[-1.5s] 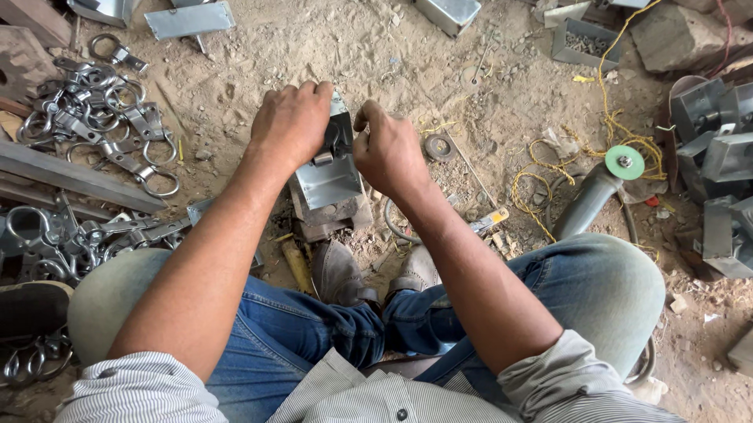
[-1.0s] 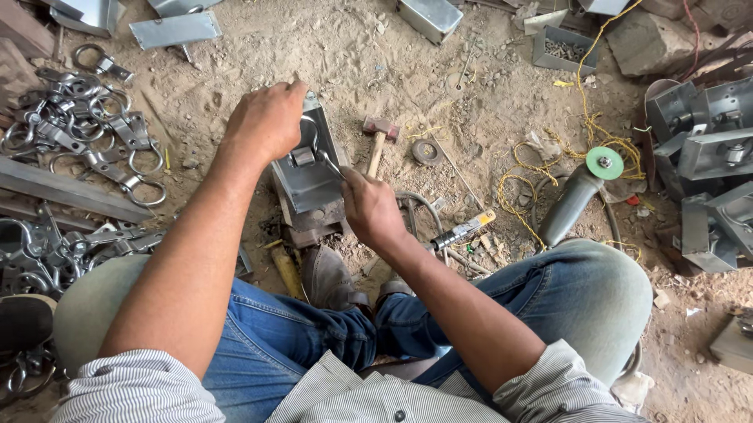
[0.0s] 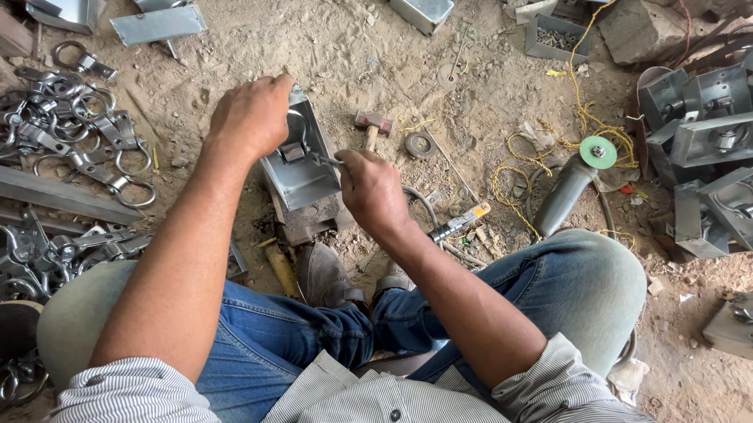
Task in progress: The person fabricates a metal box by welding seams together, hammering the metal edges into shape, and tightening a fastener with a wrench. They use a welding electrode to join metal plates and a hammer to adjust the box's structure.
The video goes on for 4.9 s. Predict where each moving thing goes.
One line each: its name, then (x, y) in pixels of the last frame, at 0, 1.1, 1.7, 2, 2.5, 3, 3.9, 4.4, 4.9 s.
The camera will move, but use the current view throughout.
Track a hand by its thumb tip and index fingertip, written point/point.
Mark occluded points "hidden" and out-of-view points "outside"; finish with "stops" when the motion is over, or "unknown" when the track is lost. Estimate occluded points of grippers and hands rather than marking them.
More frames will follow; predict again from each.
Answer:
steel wrench: (329, 161) (317, 152) (324, 146) (320, 149) (309, 163) (325, 166) (296, 210) (457, 101) (331, 169)
left hand: (270, 117)/(279, 93) (264, 115)/(268, 77) (267, 116)/(275, 79) (265, 114)/(273, 79) (251, 115)/(258, 81) (253, 118)/(266, 79) (265, 121)/(268, 93) (263, 116)/(280, 93) (261, 116)/(274, 88)
right hand: (345, 165)/(340, 158) (333, 167)/(327, 160) (333, 149)/(328, 140) (332, 151)/(324, 144) (337, 203)/(312, 170) (346, 194)/(342, 176) (305, 232)/(318, 237) (401, 138)/(390, 142) (353, 181)/(353, 191)

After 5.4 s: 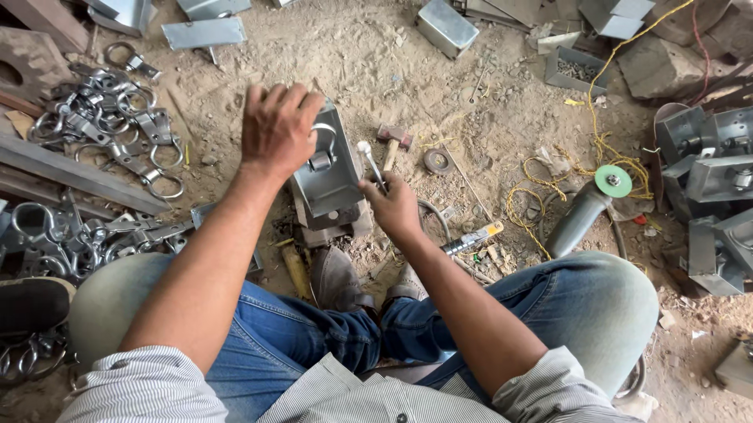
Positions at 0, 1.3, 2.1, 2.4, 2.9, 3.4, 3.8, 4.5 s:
steel wrench: (373, 167) (358, 164) (358, 161) (358, 161) (359, 157) (379, 163) (438, 176) (423, 182)
left hand: (302, 109)/(312, 102) (346, 197)/(330, 190) (340, 161)/(333, 155) (330, 131)/(330, 95) (323, 115)/(324, 112) (329, 156)/(329, 138) (302, 162)/(307, 110) (311, 173)/(311, 123)
right hand: (362, 186)/(367, 185) (356, 178)/(350, 175) (354, 175)/(348, 176) (356, 177)/(349, 168) (354, 174)/(349, 163) (363, 189)/(369, 176) (434, 192)/(437, 187) (420, 229)/(428, 222)

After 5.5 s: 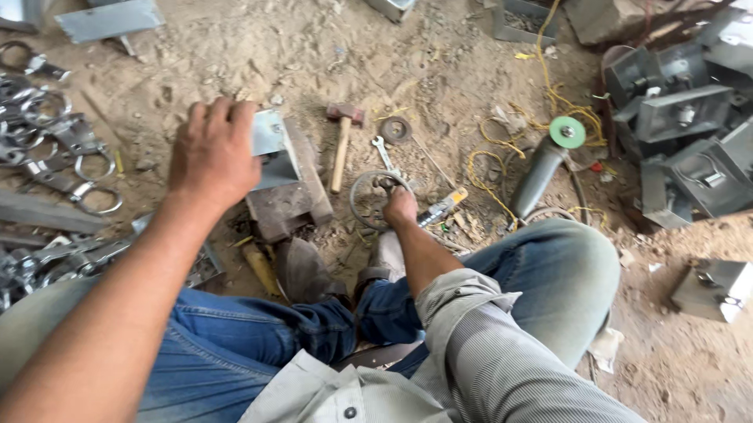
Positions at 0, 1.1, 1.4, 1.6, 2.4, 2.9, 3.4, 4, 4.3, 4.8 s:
galvanized metal box with ring latch: (269, 147) (270, 150) (269, 162) (270, 165) (274, 161) (276, 162) (275, 158) (273, 158) (267, 161) (264, 146)
ball-peen hammer with dark handle: (392, 197) (404, 176) (398, 170) (382, 115) (315, 165) (308, 156) (313, 122) (305, 112) (297, 127) (242, 191)
left hand: (249, 156)/(244, 106) (247, 154)/(247, 110) (246, 154)/(255, 115) (252, 172)/(244, 109) (255, 172)/(243, 123) (246, 172)/(245, 123) (257, 176)/(246, 126) (259, 176)/(246, 128) (266, 163)/(196, 110) (275, 175)/(232, 161)
right hand: (393, 202)/(397, 196) (387, 165)/(404, 159) (386, 151)/(399, 146) (380, 105)/(376, 100) (319, 179)/(325, 165) (304, 163)/(323, 159) (310, 131)/(311, 126) (304, 126)/(307, 115) (297, 136)/(316, 135) (249, 190)/(275, 188)

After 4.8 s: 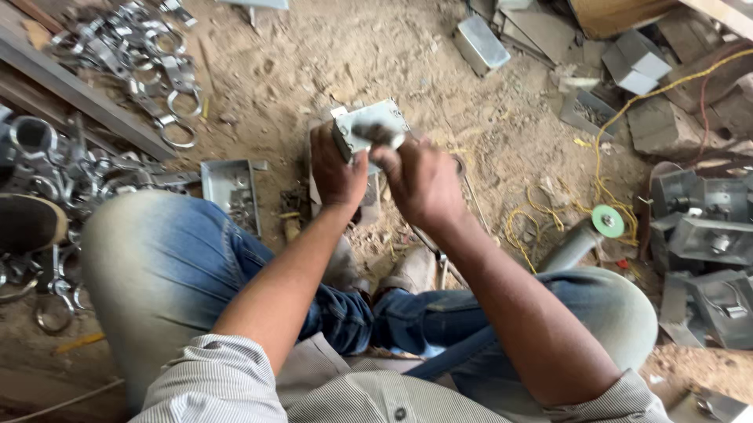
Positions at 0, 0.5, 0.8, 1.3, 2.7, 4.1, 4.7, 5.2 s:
galvanized metal box with ring latch: (367, 129) (385, 135) (383, 135) (381, 129) (321, 138) (328, 142) stops
ball-peen hammer with dark handle: (384, 140) (365, 151) (363, 149) (358, 143) (410, 150) (410, 132) (409, 124) (415, 117)
left hand: (365, 157)/(338, 133) (370, 155)/(345, 135) (370, 151)/(347, 136) (369, 154)/(349, 139) (355, 135)/(355, 130) (351, 142)/(353, 138) (349, 144)/(355, 131) (342, 145)/(350, 131)
right hand: (380, 145)/(387, 156) (370, 148)/(386, 169) (365, 141)/(384, 162) (364, 131)/(386, 145) (411, 160)/(421, 173) (402, 148)/(413, 161) (406, 131)/(409, 147) (409, 133)/(412, 146)

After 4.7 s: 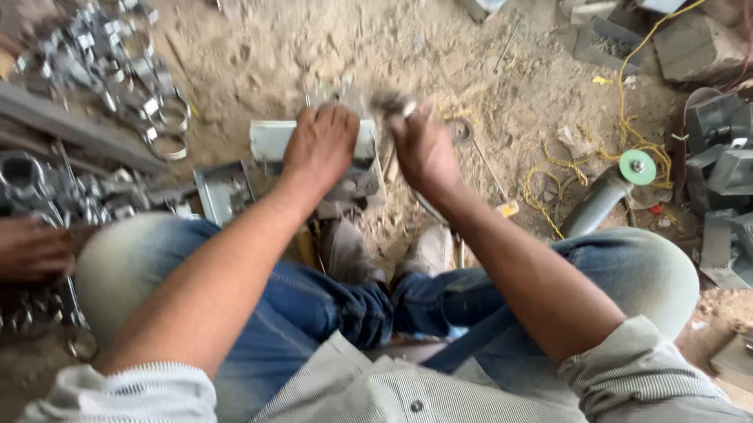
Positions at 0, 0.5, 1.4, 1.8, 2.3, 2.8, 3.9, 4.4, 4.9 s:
galvanized metal box with ring latch: (312, 143) (313, 143) (335, 160) (332, 159) (314, 142) (308, 138) (312, 144) (313, 144) (314, 152)
ball-peen hammer with dark handle: (397, 110) (403, 102) (429, 132) (418, 135) (412, 118) (395, 101) (389, 125) (392, 112) (388, 118)
left hand: (335, 141)/(339, 126) (328, 144)/(334, 126) (342, 104)/(297, 45) (340, 103)/(312, 133) (336, 105)/(316, 135) (333, 110)/(318, 140) (343, 113)/(315, 140) (349, 115)/(319, 142) (354, 113)/(320, 145)
right hand: (394, 121)/(401, 135) (398, 122)/(404, 134) (421, 111)/(418, 139) (413, 118)/(405, 131) (410, 113)/(401, 122) (389, 115)/(384, 104) (387, 116)/(385, 114) (386, 121)/(383, 122) (379, 118)/(392, 123)

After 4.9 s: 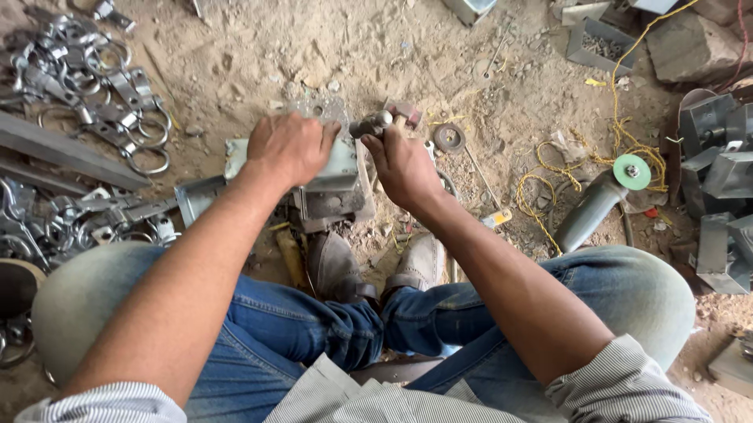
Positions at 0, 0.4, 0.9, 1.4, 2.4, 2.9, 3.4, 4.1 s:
galvanized metal box with ring latch: (296, 165) (297, 162) (353, 133) (357, 130) (350, 142) (362, 140) (359, 145) (359, 136)
ball-peen hammer with dark handle: (375, 129) (396, 123) (397, 127) (345, 134) (358, 111) (346, 144) (335, 124) (319, 130)
left hand: (339, 123)/(303, 156) (330, 124)/(305, 156) (288, 121)/(326, 143) (290, 120)/(335, 147) (292, 122)/(338, 149) (300, 125)/(340, 148) (304, 125)/(343, 149) (297, 128)/(338, 154)
right hand: (365, 130)/(379, 133) (385, 123)/(388, 133) (400, 131)/(391, 135) (348, 137)/(369, 157) (349, 131)/(359, 137) (350, 152)/(373, 165) (330, 128)/(360, 150) (305, 132)/(330, 130)

